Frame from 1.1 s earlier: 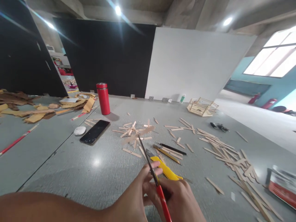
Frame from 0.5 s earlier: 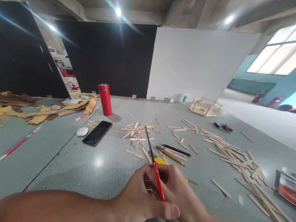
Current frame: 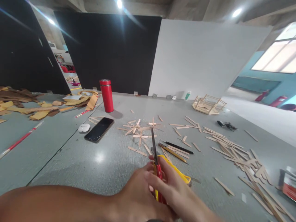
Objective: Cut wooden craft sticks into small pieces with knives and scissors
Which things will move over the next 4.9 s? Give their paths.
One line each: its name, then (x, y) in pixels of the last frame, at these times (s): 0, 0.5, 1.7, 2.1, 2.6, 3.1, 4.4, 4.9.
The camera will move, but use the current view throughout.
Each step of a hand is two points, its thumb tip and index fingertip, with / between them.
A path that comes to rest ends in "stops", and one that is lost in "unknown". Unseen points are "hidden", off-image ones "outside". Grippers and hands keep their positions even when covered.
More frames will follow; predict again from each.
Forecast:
scissors with red and yellow handles: (157, 166) (159, 168) (156, 160) (156, 157) (157, 160) (153, 167) (153, 170) (166, 171)
wooden craft stick: (151, 126) (156, 130) (151, 118) (151, 116) (150, 118) (149, 124) (153, 128) (165, 128)
left hand: (176, 195)/(177, 186) outside/(175, 188) (186, 221)/(162, 165) (156, 173)/(148, 167) (172, 196)/(150, 163) (175, 217)/(163, 174) (153, 155)/(158, 171) (179, 218)/(147, 149)
right hand: (146, 169)/(147, 168) (154, 174)/(152, 180) (148, 185)/(142, 174) (155, 182)/(150, 181) (158, 188)/(149, 182) (147, 188)/(140, 180) (142, 193)/(141, 161) (153, 168)/(150, 173)

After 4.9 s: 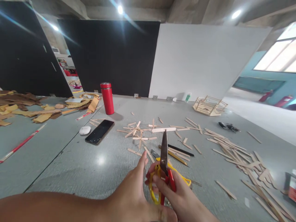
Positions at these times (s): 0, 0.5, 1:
scissors with red and yellow handles: (165, 173) (152, 185) (150, 179)
wooden craft stick: (164, 129) (141, 145) (143, 138)
left hand: (177, 221)/(146, 151) (167, 174)/(172, 199) (163, 166)/(163, 189)

